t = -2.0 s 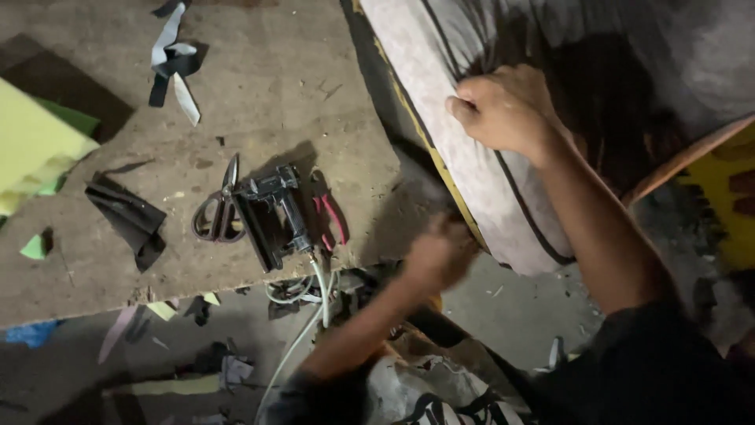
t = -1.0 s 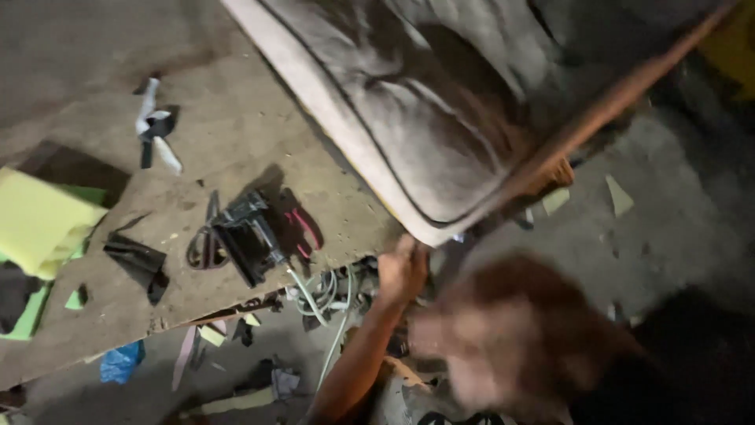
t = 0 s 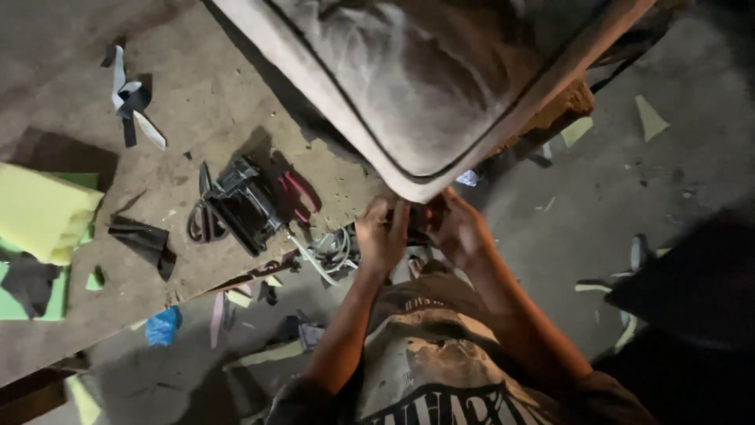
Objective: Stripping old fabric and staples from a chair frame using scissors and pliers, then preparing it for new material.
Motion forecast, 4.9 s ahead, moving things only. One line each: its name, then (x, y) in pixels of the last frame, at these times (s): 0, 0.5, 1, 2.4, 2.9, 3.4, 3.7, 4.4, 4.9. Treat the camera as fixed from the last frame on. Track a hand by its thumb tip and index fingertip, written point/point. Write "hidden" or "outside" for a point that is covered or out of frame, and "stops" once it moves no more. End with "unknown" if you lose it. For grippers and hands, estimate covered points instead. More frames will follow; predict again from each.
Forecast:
red-handled pliers: (294, 187) (294, 187) (294, 187) (294, 187) (288, 180) (375, 231) (401, 282) (426, 285) (422, 306)
left hand: (404, 199)/(401, 212) (291, 289)/(295, 287) (273, 296)/(282, 297) (299, 215)/(293, 200) (314, 185)/(289, 176) (390, 237)/(390, 238) (414, 279)/(415, 275) (435, 294)/(431, 285) (439, 312)/(430, 297)
right hand: (446, 191)/(429, 193) (446, 188)/(440, 192) (449, 180)/(439, 187) (449, 190)/(453, 195) (445, 168)/(447, 172) (440, 203)/(439, 204) (434, 188)/(429, 195) (436, 179)/(444, 188) (431, 166)/(435, 177)

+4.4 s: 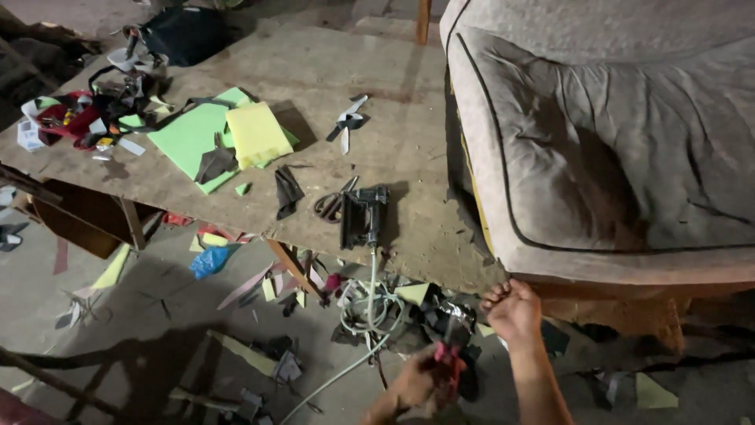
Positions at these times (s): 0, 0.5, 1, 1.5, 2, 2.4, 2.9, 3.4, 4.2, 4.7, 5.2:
red-handled pliers: (449, 354) (424, 386) (480, 364) (506, 317) (513, 304) (513, 312) (512, 307) (509, 297) (516, 320) (533, 336) (485, 375)
left hand: (451, 369)/(451, 360) (434, 404)/(433, 387) (481, 375)/(485, 368) (518, 341)/(522, 338) (533, 326)/(530, 319) (529, 312)/(520, 324) (521, 320)/(501, 327) (514, 316)/(488, 289) (526, 309)/(525, 329) (524, 319)/(533, 332) (496, 375)/(496, 386)
right hand: (510, 283)/(512, 293) (511, 272)/(509, 281) (510, 280)/(506, 291) (509, 275)/(495, 283) (506, 275)/(497, 283) (511, 281)/(497, 280) (509, 284)/(499, 285) (512, 286)/(491, 281) (599, 244)/(603, 219) (600, 249)/(605, 223) (600, 237)/(604, 214)

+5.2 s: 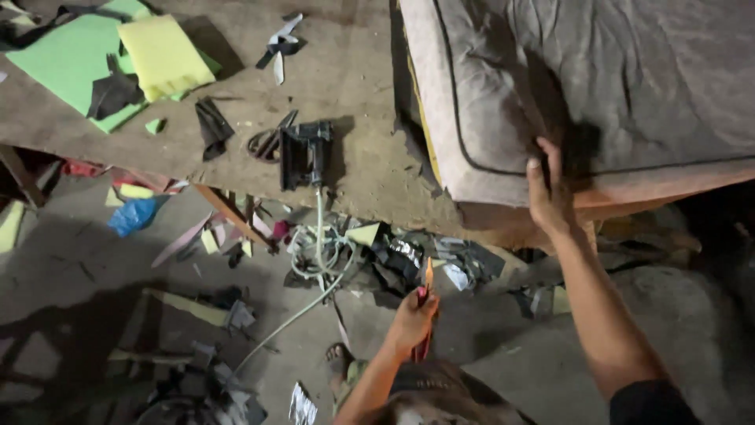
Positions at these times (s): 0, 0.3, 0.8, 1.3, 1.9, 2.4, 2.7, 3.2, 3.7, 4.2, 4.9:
red-handled pliers: (425, 297) (420, 286) (457, 261) (462, 245) (442, 240) (446, 236) (447, 229) (444, 228) (439, 230) (433, 235) (412, 235)
left hand: (435, 297)/(435, 306) (425, 283)/(431, 293) (467, 258)/(467, 263) (474, 233)/(466, 250) (455, 220)/(449, 232) (452, 256)/(455, 239) (445, 233)/(464, 262) (464, 263)/(435, 242) (444, 273)/(411, 239) (430, 275)/(421, 257) (409, 280)/(416, 274)
right hand: (534, 158)/(539, 135) (499, 203)/(513, 207) (457, 204)/(440, 204) (445, 257)/(429, 209) (441, 206)/(426, 218) (454, 215)/(432, 214) (462, 215)/(429, 212) (461, 225)/(435, 223) (463, 222)/(439, 223) (438, 219)/(428, 231) (428, 227)/(432, 242)

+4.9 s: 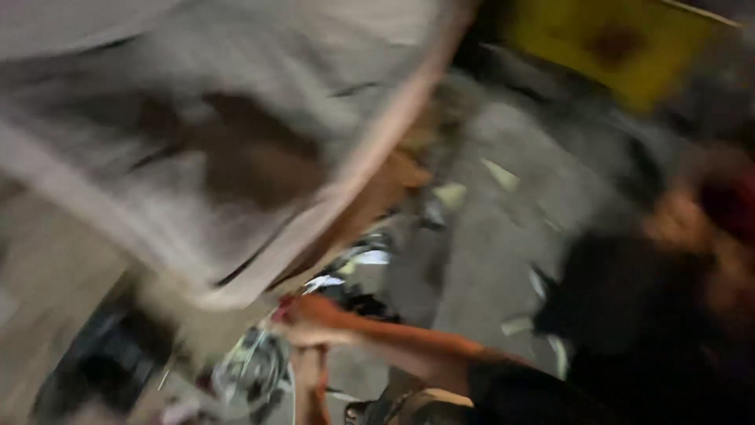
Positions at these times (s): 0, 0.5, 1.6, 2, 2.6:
red-handled pliers: (283, 312) hidden (330, 349) (302, 358) (322, 370)
left hand: (317, 347)/(319, 334) (224, 269)/(231, 274) (334, 356)/(337, 357) (311, 362)/(315, 356) (327, 358)/(332, 359)
right hand: (265, 328)/(287, 327) (184, 327)/(157, 237) (190, 284)/(154, 250) (169, 300)/(147, 263) (204, 300)/(163, 290)

